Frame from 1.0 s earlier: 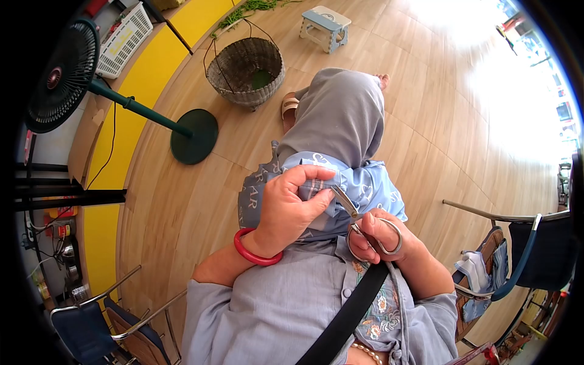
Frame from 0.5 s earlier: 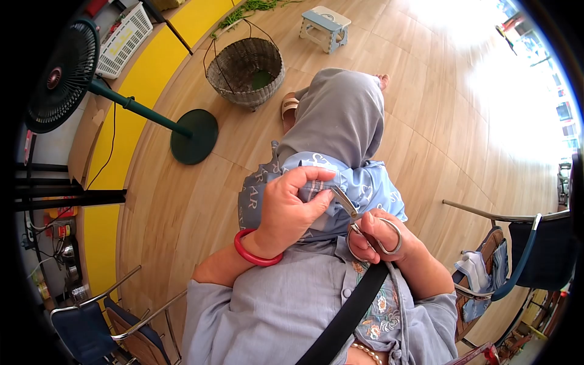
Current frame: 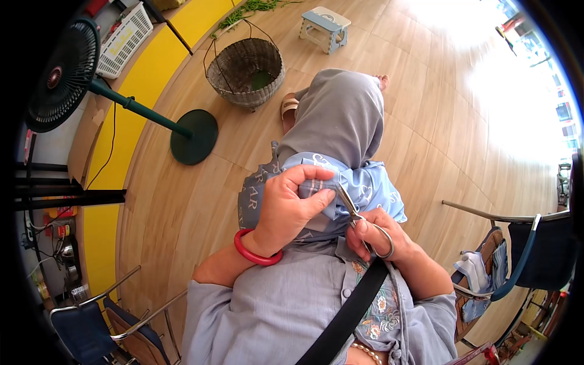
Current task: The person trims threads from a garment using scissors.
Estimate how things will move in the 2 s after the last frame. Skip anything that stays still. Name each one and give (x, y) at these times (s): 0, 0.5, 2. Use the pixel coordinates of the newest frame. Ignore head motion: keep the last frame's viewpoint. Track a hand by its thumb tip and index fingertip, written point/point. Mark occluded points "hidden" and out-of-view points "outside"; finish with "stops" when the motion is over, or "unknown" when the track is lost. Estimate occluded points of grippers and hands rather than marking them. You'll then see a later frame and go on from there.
right hand: (356, 220)/(361, 249) (365, 214)/(366, 250) (369, 215)/(368, 252)

